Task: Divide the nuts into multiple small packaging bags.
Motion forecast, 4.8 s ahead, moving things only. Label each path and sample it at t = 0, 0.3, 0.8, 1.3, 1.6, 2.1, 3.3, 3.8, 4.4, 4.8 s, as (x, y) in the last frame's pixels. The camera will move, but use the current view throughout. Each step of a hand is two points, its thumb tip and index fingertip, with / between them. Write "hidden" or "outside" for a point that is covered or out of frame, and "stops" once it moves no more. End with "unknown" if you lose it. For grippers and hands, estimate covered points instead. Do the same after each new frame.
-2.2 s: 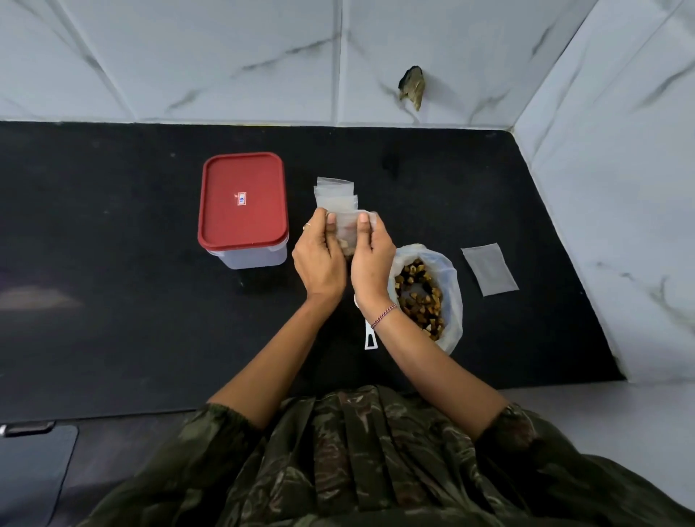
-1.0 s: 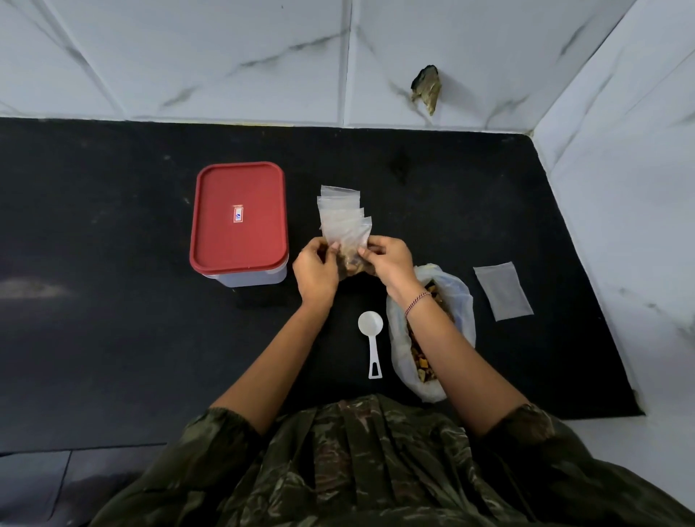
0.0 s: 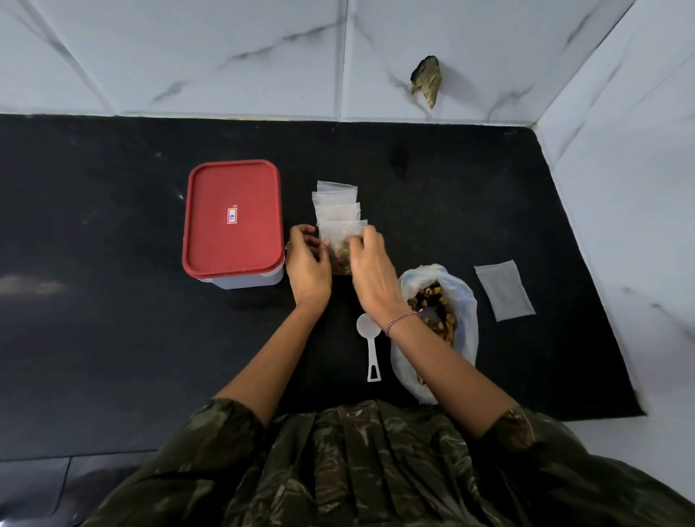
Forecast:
small clear zip bag: (505, 290) (505, 290) (505, 290) (505, 290) (505, 290) (508, 277) (508, 270) (443, 279) (411, 273) (397, 273)
left hand: (323, 243)/(311, 229) (336, 254)/(330, 222) (336, 258)/(323, 225) (367, 249)/(350, 219) (427, 258)/(407, 224) (528, 290)/(513, 271) (501, 264)/(485, 252) (453, 262)/(448, 263) (411, 261)/(409, 250) (395, 263)/(396, 250)
right hand: (354, 256)/(352, 242) (348, 261)/(346, 227) (346, 257)/(343, 224) (384, 252)/(392, 214) (434, 262)/(446, 226) (516, 284)/(530, 254) (526, 269)/(548, 254) (448, 286)/(468, 281) (415, 285)/(416, 260) (418, 277)/(402, 263)

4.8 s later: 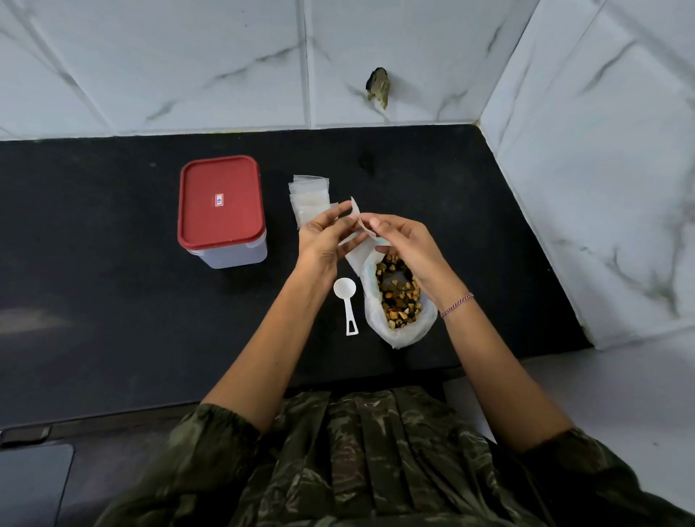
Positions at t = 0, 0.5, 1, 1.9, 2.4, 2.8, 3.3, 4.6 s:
small clear zip bag: (362, 236) (356, 232) (356, 214) (328, 239) (318, 238) (313, 255) (319, 281) (369, 314)
white plastic measuring spoon: (347, 303) (347, 303) (347, 303) (347, 303) (347, 303) (347, 302) (352, 281) (401, 288)
left hand: (355, 218)/(355, 208) (348, 225)/(348, 214) (346, 214)/(346, 184) (351, 242)/(333, 227) (346, 240)/(329, 232) (347, 255)/(321, 240) (351, 282)/(327, 270) (383, 322)/(372, 309)
right hand: (372, 222)/(360, 217) (367, 226)/(376, 212) (372, 218)/(360, 207) (327, 255)/(328, 241) (323, 234)/(326, 229) (338, 308)/(347, 287) (351, 292)/(358, 269) (408, 277)/(399, 279)

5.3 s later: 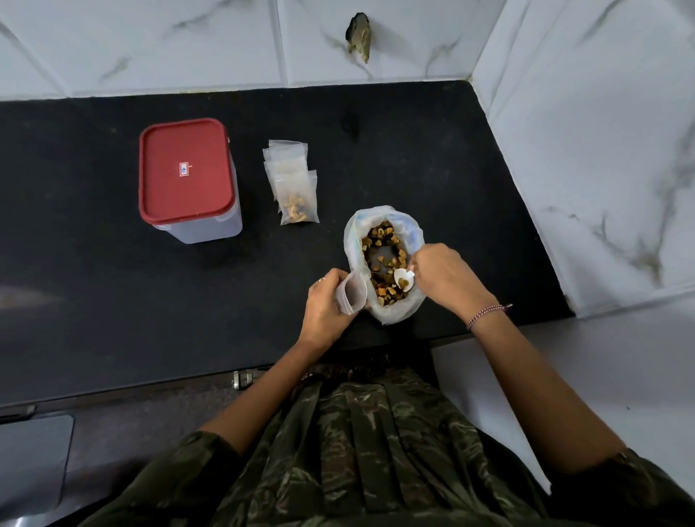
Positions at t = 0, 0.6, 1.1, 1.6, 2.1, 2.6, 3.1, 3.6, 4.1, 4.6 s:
small clear zip bag: (351, 293) (358, 292) (357, 289) (354, 291) (340, 280) (337, 272) (331, 254) (331, 250) (331, 244) (334, 243)
white plastic measuring spoon: (409, 275) (404, 275) (401, 281) (404, 277) (419, 272) (406, 268) (370, 250) (349, 252) (361, 241) (353, 252)
left hand: (369, 303)/(351, 287) (370, 298)/(354, 292) (369, 297)/(354, 289) (369, 300)/(351, 290) (363, 290)/(339, 272) (362, 281)/(336, 259) (355, 262)/(329, 242) (354, 255)/(328, 237) (352, 248)/(329, 231) (357, 250)/(331, 233)
right hand: (420, 264)/(418, 269) (412, 264)/(409, 274) (411, 273)/(403, 271) (418, 276)/(407, 272) (430, 266)/(425, 263) (417, 272)/(407, 266) (389, 243)/(381, 237) (359, 255)/(350, 241) (373, 250)/(365, 232) (375, 256)/(362, 247)

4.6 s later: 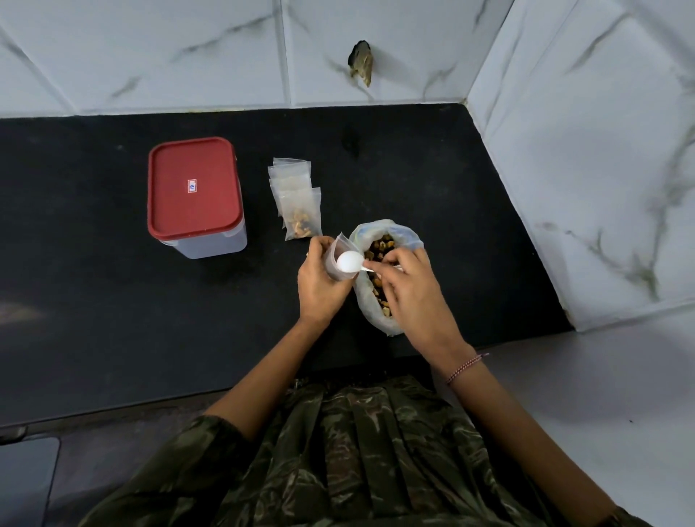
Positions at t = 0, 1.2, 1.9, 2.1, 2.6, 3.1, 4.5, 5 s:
small clear zip bag: (341, 259) (345, 275) (356, 290) (359, 292) (354, 290) (348, 287) (335, 269) (338, 260)
white plastic measuring spoon: (364, 267) (413, 275) (389, 277) (389, 279) (389, 278) (393, 262) (395, 263) (363, 260)
left hand: (363, 265)/(338, 248) (360, 283)/(342, 267) (371, 298)/(356, 284) (370, 301)/(355, 289) (364, 299)/(353, 286) (363, 297)/(344, 267) (360, 279)/(340, 252) (358, 265)/(343, 244)
right hand: (384, 271)/(369, 262) (417, 274)/(412, 267) (392, 272)/(388, 278) (396, 273)/(395, 283) (398, 277)/(388, 275) (401, 256)/(396, 251) (405, 270)/(395, 267) (377, 257)/(368, 250)

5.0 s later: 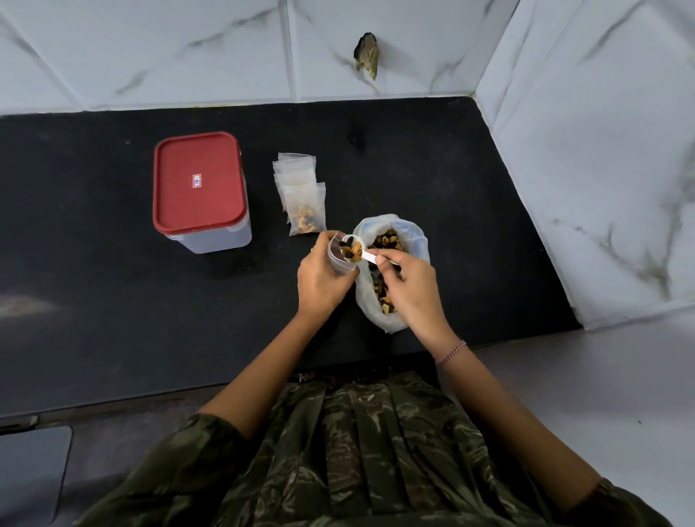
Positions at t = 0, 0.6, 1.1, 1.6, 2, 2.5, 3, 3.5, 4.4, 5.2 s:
small clear zip bag: (341, 255) (342, 252) (340, 258) (353, 265) (346, 267) (343, 270) (348, 272) (348, 273) (332, 256) (327, 254)
white plastic measuring spoon: (366, 255) (370, 253) (408, 250) (390, 249) (380, 246) (402, 253) (383, 260) (389, 261) (357, 257) (356, 256)
left hand: (362, 261)/(347, 239) (362, 260)/(345, 245) (358, 263)/(341, 248) (372, 275)/(348, 253) (367, 275)/(346, 256) (363, 278)/(340, 260) (361, 280)/(345, 269) (361, 279)/(350, 270) (350, 260)/(334, 247) (349, 256)/(330, 248)
right hand: (380, 252)/(372, 245) (385, 260)/(375, 246) (416, 255)/(411, 243) (395, 253)/(391, 241) (385, 249)/(382, 237) (407, 258)/(407, 255) (386, 254)/(382, 264) (397, 263)/(389, 266) (368, 256)/(361, 250) (362, 269)/(348, 267)

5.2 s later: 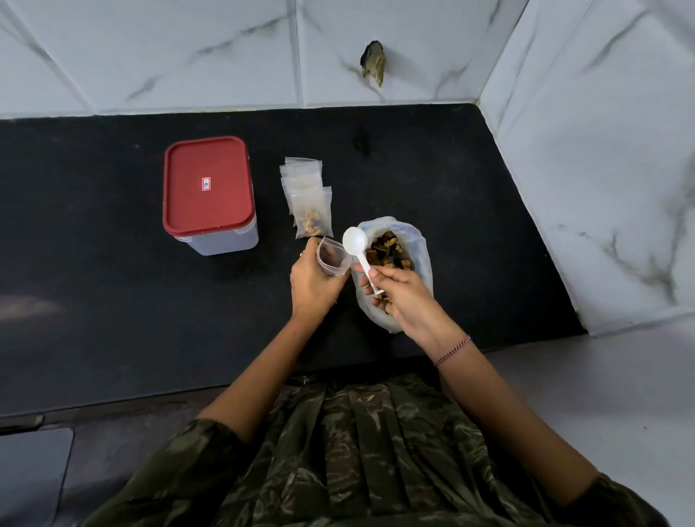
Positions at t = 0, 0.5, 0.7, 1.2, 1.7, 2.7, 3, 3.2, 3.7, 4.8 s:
small clear zip bag: (333, 256) (309, 267) (297, 270) (300, 263) (307, 257) (323, 247) (326, 247) (325, 247) (328, 241) (321, 244)
white plastic measuring spoon: (363, 259) (335, 272) (337, 278) (329, 288) stops
left hand: (355, 259)/(337, 251) (326, 273)/(308, 266) (312, 274)/(294, 268) (321, 270)/(294, 255) (338, 266)/(302, 254) (305, 231)/(313, 236) (311, 229)/(318, 235) (311, 227)/(318, 234) (303, 219)/(313, 229) (286, 219)/(298, 227)
right hand: (368, 272)/(355, 270) (345, 279)/(343, 283) (344, 288)/(342, 289) (336, 297)/(334, 292) (316, 261)/(331, 243) (334, 231)/(331, 231) (319, 231)/(317, 232) (323, 230)/(319, 230) (345, 219)/(328, 219) (322, 242)/(322, 244)

